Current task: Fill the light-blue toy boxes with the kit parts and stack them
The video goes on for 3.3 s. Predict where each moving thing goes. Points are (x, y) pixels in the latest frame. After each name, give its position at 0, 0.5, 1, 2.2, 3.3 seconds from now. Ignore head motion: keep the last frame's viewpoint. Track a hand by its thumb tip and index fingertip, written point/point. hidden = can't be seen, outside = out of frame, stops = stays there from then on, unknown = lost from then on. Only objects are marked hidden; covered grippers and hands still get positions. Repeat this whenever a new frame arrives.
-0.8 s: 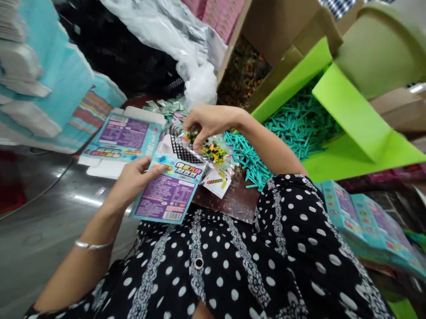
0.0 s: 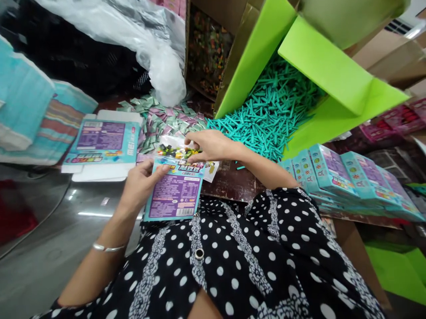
light-blue toy box: (174, 191) (180, 191) (181, 188) (188, 189) (184, 198)
bag of colorful bricks with black grid plate: (180, 153) (185, 153) (190, 148) hidden hidden
right hand: (188, 159)/(187, 145) (188, 162)/(193, 150) (200, 146)/(203, 139) (194, 155)/(193, 161) (192, 170)/(203, 164)

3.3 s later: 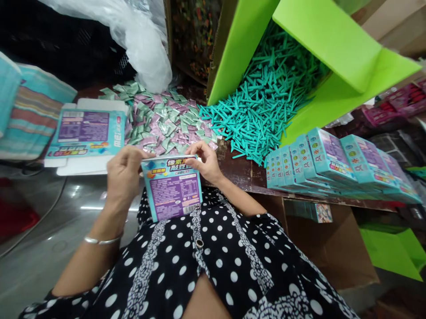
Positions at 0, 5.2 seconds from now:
light-blue toy box: (173, 188) (349, 157)

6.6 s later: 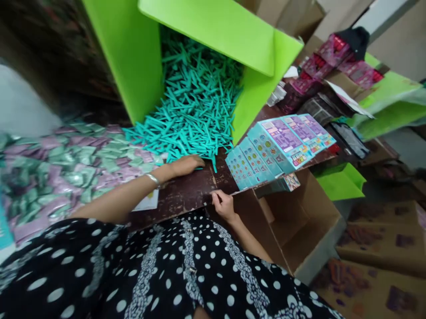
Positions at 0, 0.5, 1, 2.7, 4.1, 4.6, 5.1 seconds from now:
pile of pink and green sachets: (70, 173) (70, 173) (92, 171) (56, 177) (79, 181) (64, 176) (64, 176)
left hand: (199, 166)/(205, 170) (110, 189)/(114, 187) (88, 157)/(69, 154) outside outside outside outside
right hand: (213, 193)/(209, 195) (196, 187)/(193, 189) (166, 195)/(164, 199) outside outside/(9, 150) outside unknown

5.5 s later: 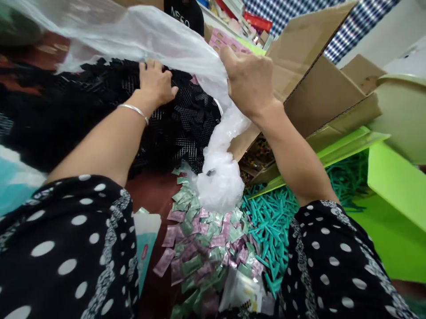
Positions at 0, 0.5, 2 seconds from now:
white plastic bag: (213, 80) (222, 85) (224, 113)
heap of black grid plates: (126, 115) (137, 123) (138, 126)
left hand: (173, 89)/(169, 88) (177, 105)/(170, 96) (207, 149)/(204, 135)
right hand: (235, 55)/(238, 94) (237, 70)/(222, 57) (250, 96)/(240, 89)

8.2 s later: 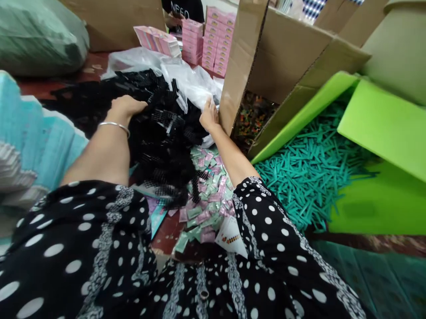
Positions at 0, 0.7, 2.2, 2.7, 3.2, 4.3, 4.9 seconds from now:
white plastic bag: (186, 80) (191, 91) stops
heap of black grid plates: (150, 128) (161, 144) (151, 162) stops
light-blue toy box: hidden hidden (103, 239) (148, 313) outside (220, 291) (217, 285)
left hand: (168, 100)/(150, 116) (176, 136)/(169, 123) (98, 238)/(100, 226) unknown
right hand: (206, 115)/(210, 98) (242, 172)/(237, 148) (241, 277)/(233, 255) (238, 315)/(244, 252) outside (267, 307)/(278, 251) (237, 245)/(235, 245)

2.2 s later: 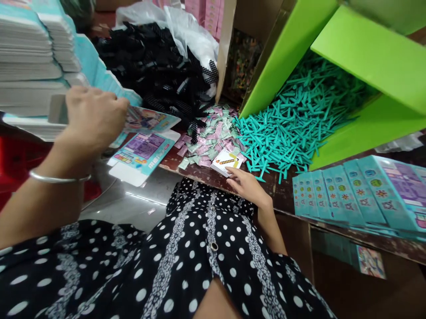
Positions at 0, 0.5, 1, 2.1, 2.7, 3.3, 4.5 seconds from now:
light-blue toy box: (126, 117) (159, 158) (195, 204) (207, 151) (208, 179) (208, 186) (207, 178)
right hand: (227, 180)/(223, 169) (218, 164)/(225, 133) (222, 227)/(210, 213) (236, 149)/(247, 118) (224, 150)/(224, 159) (212, 162)/(211, 160) (217, 167)/(218, 146)

